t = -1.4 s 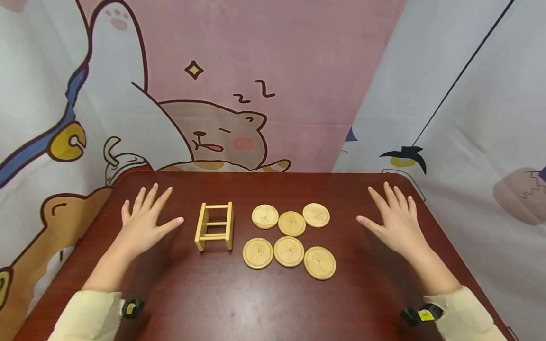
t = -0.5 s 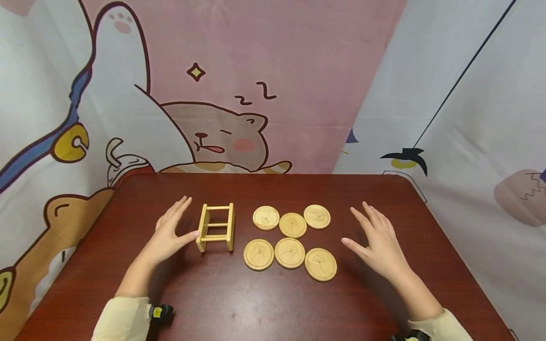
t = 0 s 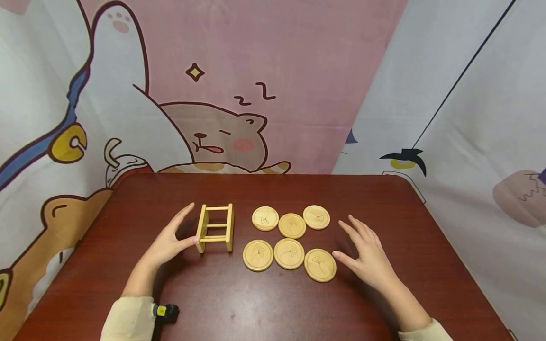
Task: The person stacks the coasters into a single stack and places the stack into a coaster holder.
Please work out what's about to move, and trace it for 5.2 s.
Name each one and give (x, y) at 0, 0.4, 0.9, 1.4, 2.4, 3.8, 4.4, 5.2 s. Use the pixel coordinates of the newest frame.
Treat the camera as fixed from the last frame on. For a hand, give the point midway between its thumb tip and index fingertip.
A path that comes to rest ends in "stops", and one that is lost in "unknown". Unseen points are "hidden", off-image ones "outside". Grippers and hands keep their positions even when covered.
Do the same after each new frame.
round wooden coaster: (320, 265) (320, 265) (320, 265) (320, 265) (320, 265) (314, 260) (305, 258) (293, 254)
right hand: (342, 238) (332, 251) (325, 261) (323, 266) (324, 267) (318, 263) (309, 260) (297, 257)

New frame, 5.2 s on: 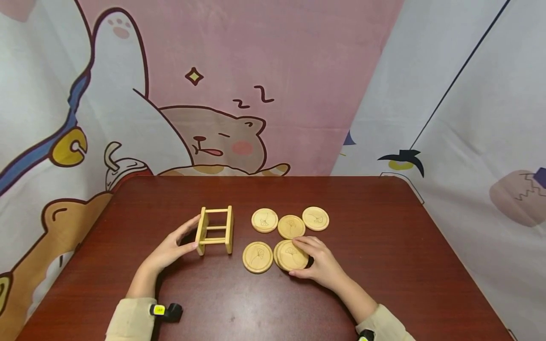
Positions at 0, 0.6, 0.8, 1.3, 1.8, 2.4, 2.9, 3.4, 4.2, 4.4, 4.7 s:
right hand: (297, 259) (294, 256) (294, 256) (293, 257) (298, 250) (310, 232) (317, 224) (320, 221) stops

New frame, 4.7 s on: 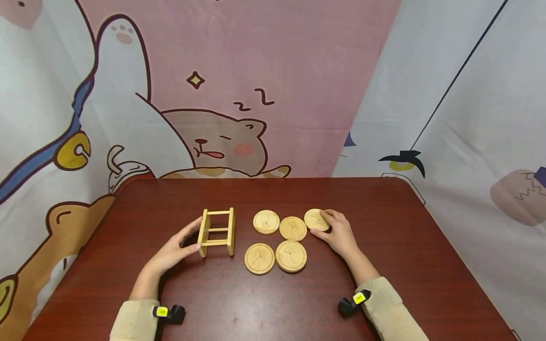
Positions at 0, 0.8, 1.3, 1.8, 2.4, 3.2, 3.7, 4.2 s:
round wooden coaster: (317, 221) (316, 219) (313, 225) (309, 234) (303, 243) (296, 252) (292, 254) (292, 254)
right hand: (322, 221) (321, 220) (317, 227) (313, 236) (307, 246) (301, 256) (298, 259) (297, 259)

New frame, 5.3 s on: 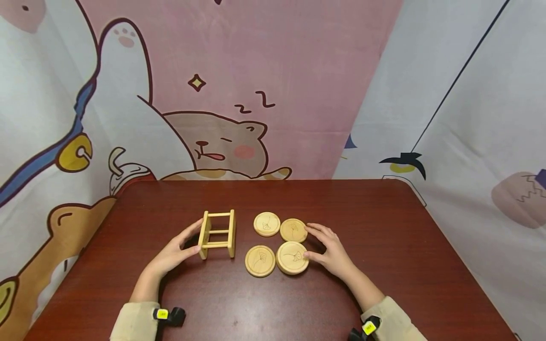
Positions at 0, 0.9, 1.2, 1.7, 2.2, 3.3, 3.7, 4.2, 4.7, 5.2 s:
right hand: (310, 243) (312, 232) (309, 231) (305, 231) (303, 232) (304, 232) (306, 228) (310, 227) (309, 232) (308, 242)

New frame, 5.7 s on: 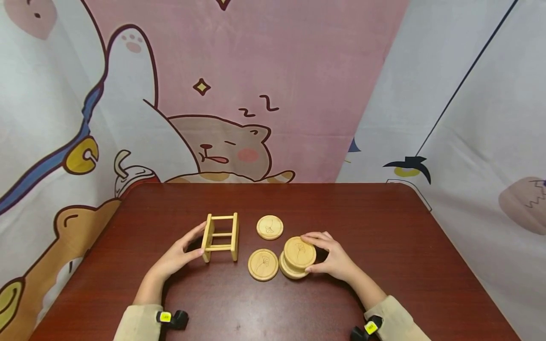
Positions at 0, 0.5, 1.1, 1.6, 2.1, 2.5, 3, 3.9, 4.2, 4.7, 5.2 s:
right hand: (309, 255) (307, 260) (306, 262) (306, 263) (306, 261) (307, 253) (304, 236) (289, 225) (286, 224) (281, 225) (279, 228)

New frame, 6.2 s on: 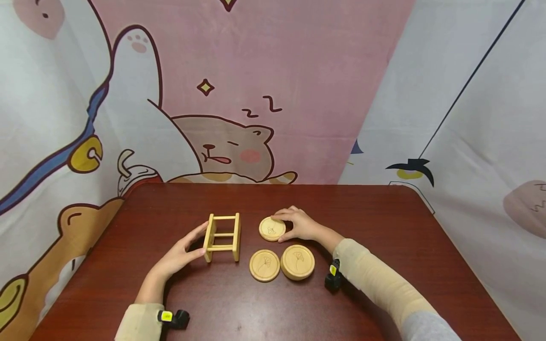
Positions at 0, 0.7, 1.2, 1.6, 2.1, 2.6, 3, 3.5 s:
pale round wooden coaster: (272, 228) (277, 223) (283, 220) (288, 221) (292, 225) (294, 231) (297, 237) (299, 245)
right hand: (280, 230) (285, 225) (291, 221) (297, 222) (301, 228) (304, 234) (306, 240) (308, 249)

